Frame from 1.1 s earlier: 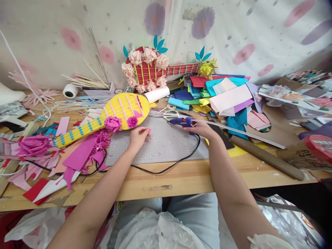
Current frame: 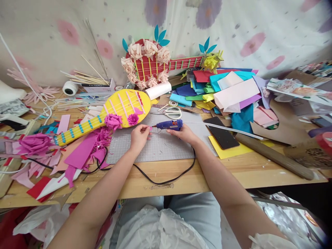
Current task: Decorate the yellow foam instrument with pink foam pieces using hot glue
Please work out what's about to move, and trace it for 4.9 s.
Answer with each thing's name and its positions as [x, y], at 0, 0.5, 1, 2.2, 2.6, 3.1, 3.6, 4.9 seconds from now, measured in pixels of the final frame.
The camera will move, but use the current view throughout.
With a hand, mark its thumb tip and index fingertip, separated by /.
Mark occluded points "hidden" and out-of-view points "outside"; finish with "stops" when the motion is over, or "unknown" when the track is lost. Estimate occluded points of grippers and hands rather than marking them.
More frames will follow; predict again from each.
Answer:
blue hot glue gun: [172, 125] [171, 125] [171, 126] [177, 121] stops
small pink foam petal: [150, 129] [150, 129] [150, 129] [119, 118] [121, 119] [110, 117] hidden hidden
left hand: [151, 127]/[150, 128] [151, 127]/[150, 129] [151, 127]/[149, 129] [118, 117]/[117, 117] [120, 118]/[114, 115] [113, 119]/[107, 116] [123, 121]/[119, 117] [128, 118]/[128, 115]
right hand: [166, 131]/[168, 130] [166, 131]/[166, 128] [165, 132]/[165, 128] [173, 126]/[177, 124] [178, 138]/[188, 136] [126, 124]/[128, 110] [133, 118]/[134, 109] [132, 117]/[135, 109]

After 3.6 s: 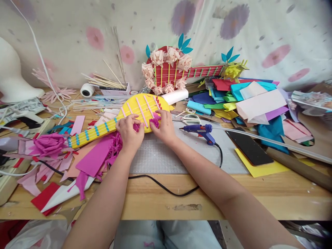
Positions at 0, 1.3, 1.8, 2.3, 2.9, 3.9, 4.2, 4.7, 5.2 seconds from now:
left hand: [142, 124]/[139, 120] [148, 122]/[148, 118] [146, 120]/[147, 118] [146, 121]/[147, 117] [145, 123]/[146, 117] [146, 126]/[147, 118] [144, 126]/[145, 116] [151, 130]/[155, 121] [139, 127]/[142, 120]
right hand: [152, 122]/[154, 112] [152, 121]/[155, 113] [152, 121]/[156, 113] [152, 122]/[155, 113] [152, 122]/[155, 113] [152, 122]/[155, 114] [152, 120]/[155, 114] [166, 119]/[163, 112] [160, 117]/[157, 110]

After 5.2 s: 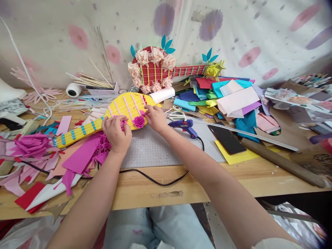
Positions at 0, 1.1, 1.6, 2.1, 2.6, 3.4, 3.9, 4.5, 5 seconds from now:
blue hot glue gun: [184, 124] [184, 124] [184, 124] [184, 124] [176, 130] [175, 130] [175, 129] [179, 123] [181, 123]
small pink foam petal: hidden [155, 139] [155, 136] [154, 137] [153, 135] [153, 135] [154, 135] [157, 132] [157, 129]
left hand: [125, 124]/[127, 118] [154, 137]/[152, 134] [154, 136]/[151, 132] [154, 136]/[150, 133] [154, 135]/[149, 133] [154, 135]/[150, 133] [157, 135]/[150, 133] [157, 133]/[154, 132] [155, 131]/[153, 129]
right hand: [146, 115]/[143, 109] [158, 138]/[163, 132] [178, 136]/[176, 136] [177, 128]/[179, 128] [170, 136]/[173, 137] [170, 136]/[172, 137] [170, 135]/[173, 136] [174, 127]/[177, 127] [182, 139]/[188, 138]

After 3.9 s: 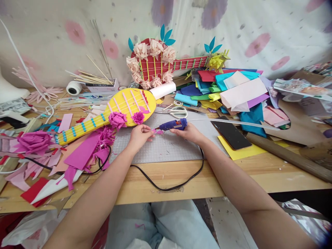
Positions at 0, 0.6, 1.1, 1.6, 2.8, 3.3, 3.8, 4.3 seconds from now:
blue hot glue gun: [175, 124] [180, 118] stops
small pink foam petal: [154, 131] [156, 128] [156, 125] [152, 124] [143, 117] [143, 117] [142, 117] hidden
left hand: [157, 131]/[150, 129] [157, 128]/[154, 127] [155, 127]/[153, 124] [151, 124]/[150, 122] [141, 118]/[136, 99] [140, 117]/[135, 99] [139, 118]/[135, 99] [142, 121]/[139, 101]
right hand: [170, 130]/[173, 132] [174, 123]/[178, 123] [183, 135]/[189, 133] [150, 125]/[153, 124] [147, 119]/[146, 116] [144, 120]/[147, 115] [143, 116]/[147, 114] [145, 115]/[147, 113]

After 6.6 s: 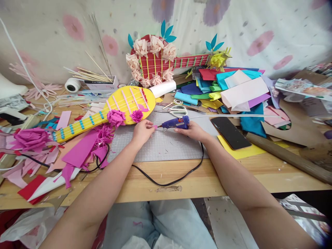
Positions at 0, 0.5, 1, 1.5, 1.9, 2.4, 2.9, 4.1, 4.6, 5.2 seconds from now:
blue hot glue gun: [177, 123] [176, 124] [177, 123] [182, 118] stops
small pink foam petal: [156, 127] [155, 127] [155, 127] [157, 128] [158, 126] [160, 122] [157, 119] [146, 110] [142, 111] [141, 111]
left hand: [157, 127]/[153, 126] [158, 127]/[154, 125] [157, 128]/[154, 125] [158, 128]/[156, 125] [161, 125]/[157, 125] [162, 123]/[158, 121] [158, 120]/[156, 119] [139, 113]/[133, 99] [138, 114]/[133, 101] [138, 114]/[133, 102]
right hand: [175, 130]/[175, 129] [173, 131]/[172, 127] [173, 129]/[172, 126] [177, 124]/[178, 124] [179, 123]/[180, 120] [187, 135]/[192, 134] [159, 120]/[160, 121] [150, 108]/[146, 106] [144, 110]/[141, 107] [141, 111]/[140, 108]

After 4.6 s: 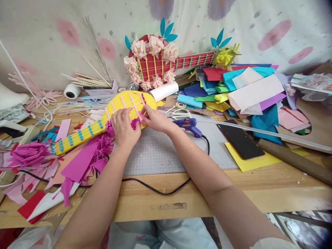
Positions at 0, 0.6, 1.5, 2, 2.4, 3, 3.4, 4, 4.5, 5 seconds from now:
small pink foam petal: [143, 115] [143, 115] [143, 115] [143, 115] [143, 115] [143, 115] [141, 115] [152, 128] [161, 139] [160, 138]
left hand: [138, 123]/[132, 109] [137, 123]/[132, 110] [141, 124]/[134, 108] [141, 124]/[134, 109] [142, 124]/[133, 111] [112, 116]/[112, 119] [119, 117]/[118, 119] [115, 117]/[115, 119] [155, 138]/[159, 134] [159, 140]/[158, 133]
right hand: [144, 118]/[141, 115] [142, 119]/[140, 115] [143, 115]/[141, 114] [144, 116]/[140, 112] [149, 110]/[146, 106] [144, 117]/[146, 116] [145, 119]/[146, 118] [145, 114]/[142, 113] [165, 141]/[162, 134] [165, 139]/[161, 133]

